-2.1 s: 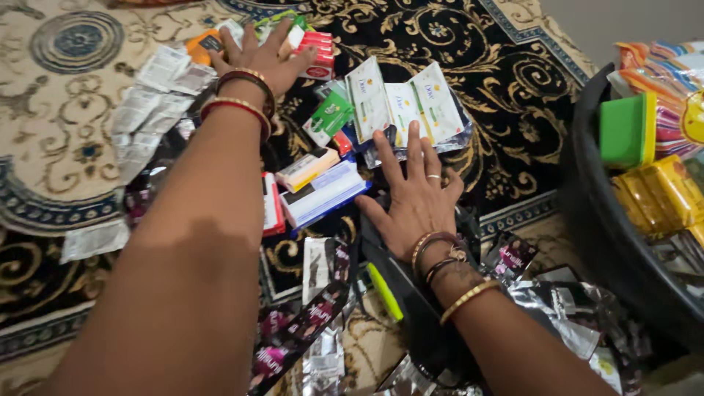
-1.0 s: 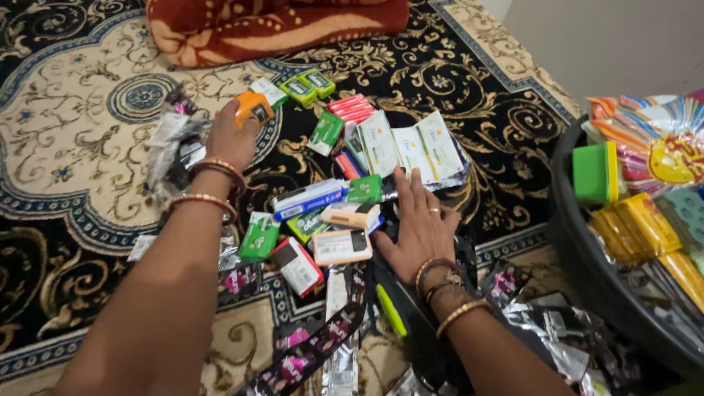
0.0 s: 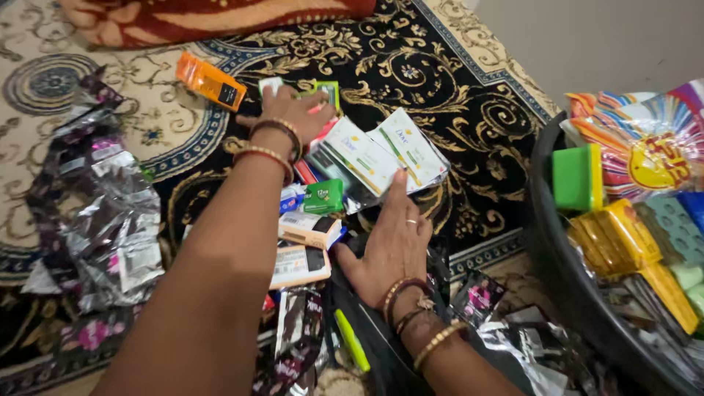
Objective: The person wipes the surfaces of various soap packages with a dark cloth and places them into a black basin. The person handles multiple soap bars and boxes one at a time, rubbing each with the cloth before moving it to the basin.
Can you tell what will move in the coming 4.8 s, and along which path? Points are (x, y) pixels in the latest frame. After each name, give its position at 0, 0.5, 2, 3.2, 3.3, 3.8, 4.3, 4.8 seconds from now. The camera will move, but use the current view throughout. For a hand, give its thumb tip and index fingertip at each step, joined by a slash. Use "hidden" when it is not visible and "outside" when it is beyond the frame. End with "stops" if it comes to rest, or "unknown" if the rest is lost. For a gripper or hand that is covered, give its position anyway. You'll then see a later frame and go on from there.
orange soap multipack: (210, 80) (210, 80) outside outside outside outside outside outside
dark cloth: (374, 335) (378, 321) (410, 319) outside outside outside outside outside
red soap multipack: (322, 126) (311, 206) stops
white Dove sachet strip: (382, 154) (399, 187) stops
lime green Margo soap: (261, 130) (270, 188) (239, 284) stops
lime green Margo soap: (327, 96) (319, 173) stops
green and white soap packet: (271, 88) hidden (201, 276) stops
left hand: (334, 109)/(326, 93) (287, 144)/(282, 137) outside/(443, 366) outside outside outside outside outside
right hand: (336, 248)/(408, 175) (375, 220)/(451, 185) outside/(517, 374) outside outside outside outside outside

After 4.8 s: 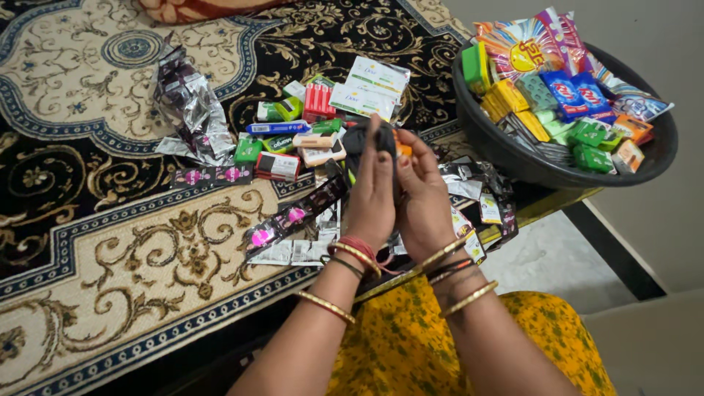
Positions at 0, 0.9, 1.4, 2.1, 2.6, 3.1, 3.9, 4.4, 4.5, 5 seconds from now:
orange soap multipack: (404, 152) (397, 173) (393, 167) (389, 159) (403, 154) (412, 158) (397, 157) (425, 186) (426, 186) (414, 195)
dark cloth: (372, 148) (370, 145) (386, 148) (365, 141) (368, 149) (377, 150) (365, 142) (383, 146) stops
left hand: (382, 155)/(374, 119) (372, 148)/(365, 161) (411, 162)/(411, 123) (353, 146)/(364, 150) (382, 145)/(369, 137) (375, 142)/(403, 123) (360, 147)/(365, 148) (411, 161)/(413, 151) (422, 164)/(426, 132) (413, 159)/(418, 124)
right hand: (403, 157)/(398, 135) (415, 164)/(409, 147) (433, 156)/(403, 155) (412, 153)/(392, 145) (434, 142)/(409, 130) (413, 148)/(404, 141) (412, 146)/(399, 149) (464, 147)/(427, 151) (456, 146)/(430, 149) (431, 155)/(410, 160)

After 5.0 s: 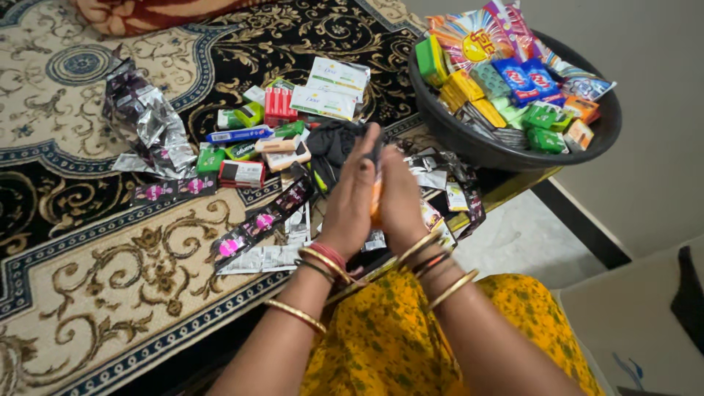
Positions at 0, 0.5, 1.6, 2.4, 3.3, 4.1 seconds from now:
orange soap multipack: (377, 196) (376, 165) (417, 180) (578, 141) (592, 123) (597, 130)
dark cloth: (339, 148) (335, 149) (346, 188) (323, 193) (323, 193) (348, 193)
left hand: (366, 161)/(371, 127) (362, 166)/(372, 137) (330, 160)/(324, 155) (548, 176)/(546, 126) (568, 144)/(568, 114) (345, 134)/(333, 113)
right hand: (390, 156)/(371, 162) (395, 133)/(382, 135) (406, 154)/(407, 137) (567, 143)/(564, 133) (566, 152)/(594, 116) (429, 175)/(440, 133)

